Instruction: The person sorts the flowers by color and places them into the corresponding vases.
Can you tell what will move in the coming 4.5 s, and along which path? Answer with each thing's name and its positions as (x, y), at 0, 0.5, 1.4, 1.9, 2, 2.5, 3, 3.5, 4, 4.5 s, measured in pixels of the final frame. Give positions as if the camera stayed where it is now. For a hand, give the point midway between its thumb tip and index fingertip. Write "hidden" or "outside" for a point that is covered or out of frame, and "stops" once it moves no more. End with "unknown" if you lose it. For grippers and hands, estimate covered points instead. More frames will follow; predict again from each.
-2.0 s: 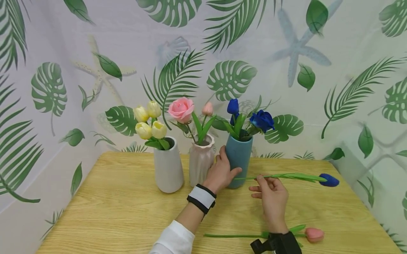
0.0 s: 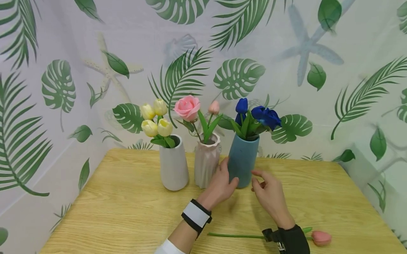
pink tulip: (263, 237) (263, 237) (270, 224) (257, 199) (257, 195) (261, 182) (262, 182) (262, 187) stops
left hand: (236, 163) (222, 166) (212, 167) (209, 166) (208, 166) (207, 166) (209, 168) (209, 168) (204, 166) (208, 160)
right hand: (254, 172) (252, 179) (242, 215) (241, 198) (242, 195) (253, 178) (253, 178) (256, 182) stops

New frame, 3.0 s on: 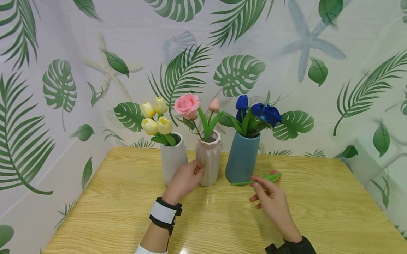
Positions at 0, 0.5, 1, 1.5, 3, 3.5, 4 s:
pink tulip: (262, 179) (262, 184) (265, 186) (262, 187) (253, 128) (214, 135) (214, 135)
right hand: (254, 175) (257, 180) (256, 179) (259, 179) (235, 131) (225, 152) (221, 173)

